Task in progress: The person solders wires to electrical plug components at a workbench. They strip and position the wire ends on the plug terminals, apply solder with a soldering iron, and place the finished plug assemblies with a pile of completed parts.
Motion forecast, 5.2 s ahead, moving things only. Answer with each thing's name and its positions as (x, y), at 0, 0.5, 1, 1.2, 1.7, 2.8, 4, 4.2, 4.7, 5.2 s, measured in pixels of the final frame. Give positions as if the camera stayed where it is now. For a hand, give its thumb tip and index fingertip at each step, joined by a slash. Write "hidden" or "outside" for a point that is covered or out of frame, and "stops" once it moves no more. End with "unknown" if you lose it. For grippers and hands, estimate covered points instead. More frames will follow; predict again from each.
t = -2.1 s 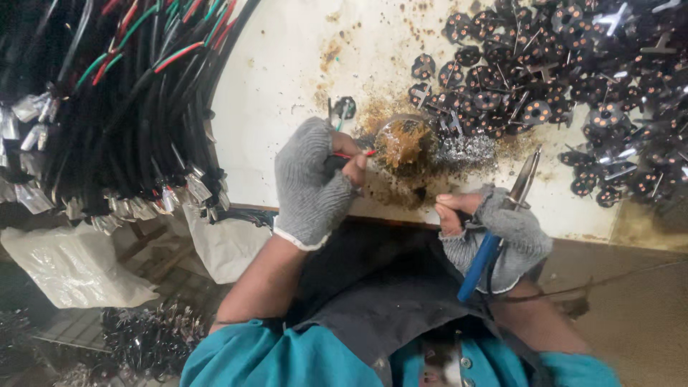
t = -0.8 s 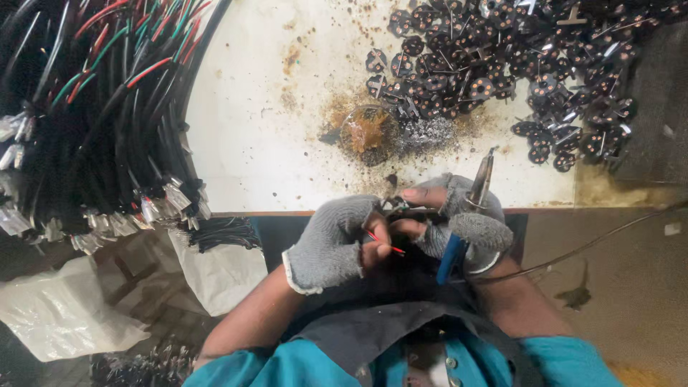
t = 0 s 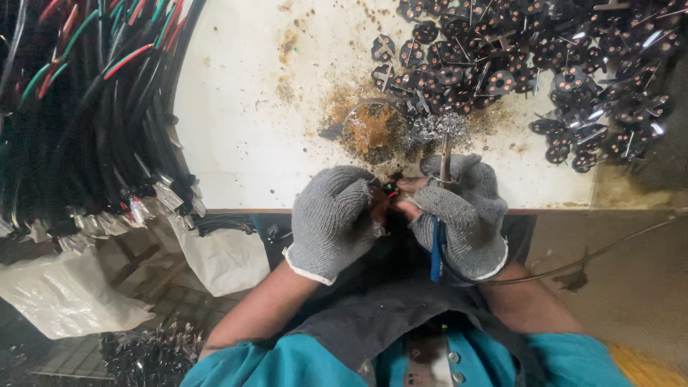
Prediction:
blue-handled soldering iron: (442, 206) (448, 222) (442, 254) (441, 255) (449, 247) (447, 251) (456, 257) (456, 252) (449, 247) (462, 219)
left hand: (377, 209)/(374, 198) (380, 199)/(375, 190) (383, 198)/(377, 196) (381, 206)/(381, 196) (380, 202)/(378, 192) (383, 200)/(378, 193) (385, 199)/(379, 193) (386, 197)/(380, 189) (387, 203)/(378, 197) (386, 206)/(378, 198)
right hand: (401, 198)/(409, 196) (406, 236)/(417, 194) (421, 249)/(431, 253) (420, 254)/(428, 265) (424, 235)/(431, 243) (424, 244)/(426, 231) (434, 246)/(436, 239) (435, 238)/(438, 231) (429, 237)/(433, 228) (428, 202)/(429, 204)

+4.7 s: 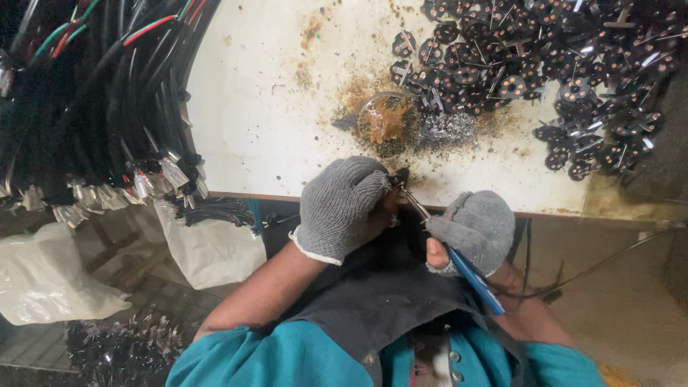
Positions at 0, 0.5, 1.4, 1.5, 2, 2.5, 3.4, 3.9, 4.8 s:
blue-handled soldering iron: (446, 245) (462, 218) (456, 206) (448, 197) (492, 213) (645, 172) (468, 216) (464, 237) (457, 190)
black cable with round plug disc attached: (391, 184) (393, 184) (392, 181) (393, 181) (344, 156) hidden hidden hidden hidden
round black plug disc: hidden hidden hidden hidden hidden (609, 146) (409, 208) (401, 209) (405, 177)
left hand: (391, 199)/(382, 191) (389, 202)/(382, 193) (385, 197)/(379, 187) (390, 200)/(385, 186) (333, 158)/(333, 143) (382, 250)/(385, 237) (388, 222)/(407, 200) (380, 219)/(385, 206) (294, 178)/(291, 174)
right hand: (427, 235)/(432, 227) (430, 200)/(430, 202) (415, 183)/(411, 172) (412, 184)/(408, 172) (438, 195)/(428, 188) (570, 139)/(656, 142) (412, 217)/(420, 211) (426, 217)/(416, 204) (402, 186)/(429, 177)

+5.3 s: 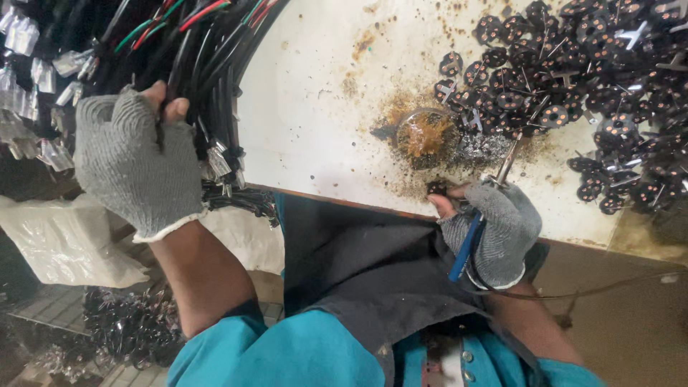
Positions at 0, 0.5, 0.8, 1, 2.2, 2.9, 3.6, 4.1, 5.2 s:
blue-handled soldering iron: (484, 211) (534, 259) (502, 235) (483, 238) (497, 233) (494, 231) (488, 236) (479, 215) (471, 218)
black cable with red and green wires: (172, 91) (412, 249) (420, 232) (409, 230) (411, 232) (405, 221) (408, 224) (370, 133) (384, 198)
left hand: (186, 115)/(157, 95) (385, 262)/(386, 243) (425, 244)/(421, 229) (402, 242)/(407, 230) (409, 252)/(422, 227) (415, 231)/(411, 222) (410, 232)/(410, 222) (383, 143)/(375, 136) (396, 210)/(390, 205)
right hand: (432, 195)/(460, 193) (459, 240)/(466, 232) (432, 229)/(436, 223) (430, 222)/(429, 217) (441, 225)/(450, 222) (431, 225)/(444, 222) (431, 230)/(447, 225) (434, 204)/(458, 205) (424, 203)/(448, 199)

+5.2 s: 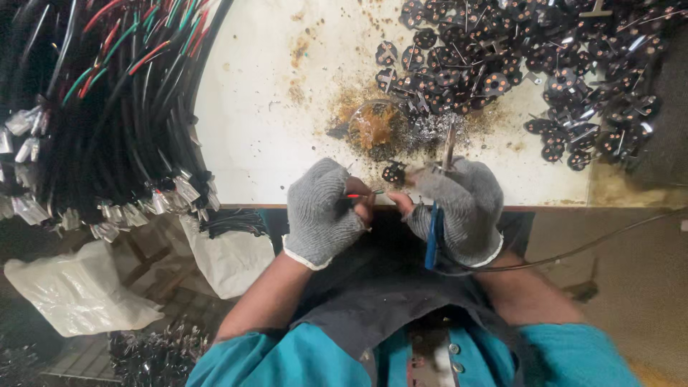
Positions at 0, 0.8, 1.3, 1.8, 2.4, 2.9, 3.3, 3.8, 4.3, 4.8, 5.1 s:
blue-handled soldering iron: (440, 199) (450, 234) (447, 247) (443, 246) (453, 246) (441, 243) (448, 243) (458, 217) (456, 244) (447, 246) (448, 246)
black cable with red and green wires: (355, 195) (377, 192) (383, 196) stops
left hand: (369, 204)/(362, 200) (382, 209)/(375, 194) (386, 209)/(373, 195) (388, 210)/(379, 192) (388, 208)/(373, 193) (392, 205)/(374, 194) (384, 202)/(371, 195) stops
right hand: (394, 192)/(413, 184) (418, 241)/(431, 207) (430, 238)/(424, 225) (424, 253)/(429, 250) (423, 235)/(433, 240) (421, 238)/(434, 249) (425, 237)/(427, 221) (426, 206)/(422, 200) (426, 245)/(434, 215) (427, 239)/(424, 226) (427, 238)/(425, 226)

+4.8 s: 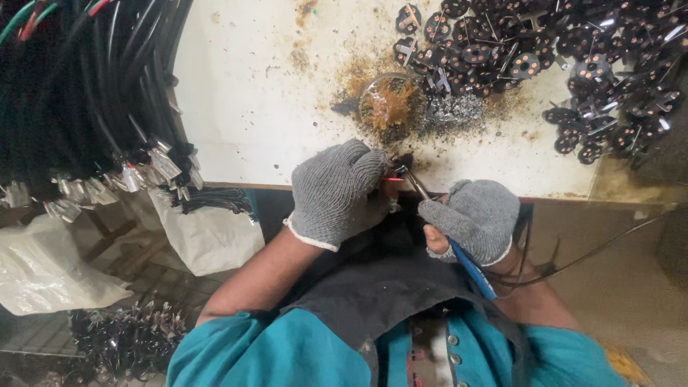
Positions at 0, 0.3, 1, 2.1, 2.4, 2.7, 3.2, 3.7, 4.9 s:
blue-handled soldering iron: (445, 233) (446, 233) (466, 186) (474, 197) (455, 182) (496, 180) (492, 182) (500, 189) (469, 208)
round black plug disc: (403, 163) (403, 163) (403, 163) (403, 163) (401, 165) (402, 166) (400, 163) (396, 161) (371, 161)
black cable with red and green wires: (389, 177) (389, 178) (390, 174) (391, 178) (390, 178) (384, 186) (383, 182) (372, 176) (378, 201)
left hand: (386, 189)/(378, 175) (385, 190)/(376, 177) (385, 186)/(377, 170) (385, 184)/(378, 172) (387, 184)/(380, 170) (384, 190)/(385, 183) (381, 190)/(381, 179) (376, 185)/(372, 177) (394, 210)/(386, 203)
right hand: (424, 225)/(423, 212) (425, 224)/(424, 211) (438, 176)/(442, 168) (419, 173)/(418, 165) (415, 165)/(415, 156) (435, 168)/(439, 161) (434, 179)/(440, 169) (444, 169)/(443, 158) (404, 217)/(417, 201)

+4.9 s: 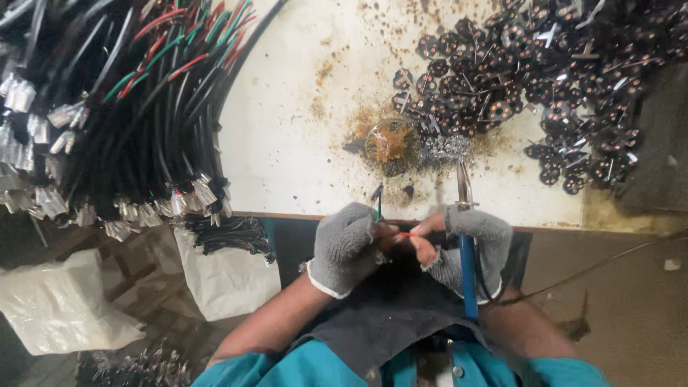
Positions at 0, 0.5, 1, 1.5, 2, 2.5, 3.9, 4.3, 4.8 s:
blue-handled soldering iron: (467, 236) (479, 215) (476, 216) (472, 220) (467, 229) (448, 220) (458, 244) (452, 272) (441, 277)
round black plug disc: (377, 195) (343, 111) (346, 111) (359, 164) (417, 218) (407, 206) (407, 201) stops
black cable with red and green wires: (385, 231) (338, 152) (335, 147) (342, 200) (400, 250) (392, 217) (396, 211) stops
left hand: (400, 240)/(392, 233) (357, 152)/(346, 155) (356, 154)/(342, 152) (358, 207)/(346, 203) (403, 267)/(394, 257) (390, 231)/(385, 223) (392, 221)/(388, 210) stops
right hand: (408, 245)/(420, 231) (435, 198)/(442, 190) (432, 198)/(445, 198) (425, 200)/(452, 199) (419, 226)/(435, 216) (408, 210)/(408, 194) (417, 261)/(434, 227) (429, 269)/(430, 255) (424, 282)/(423, 274)

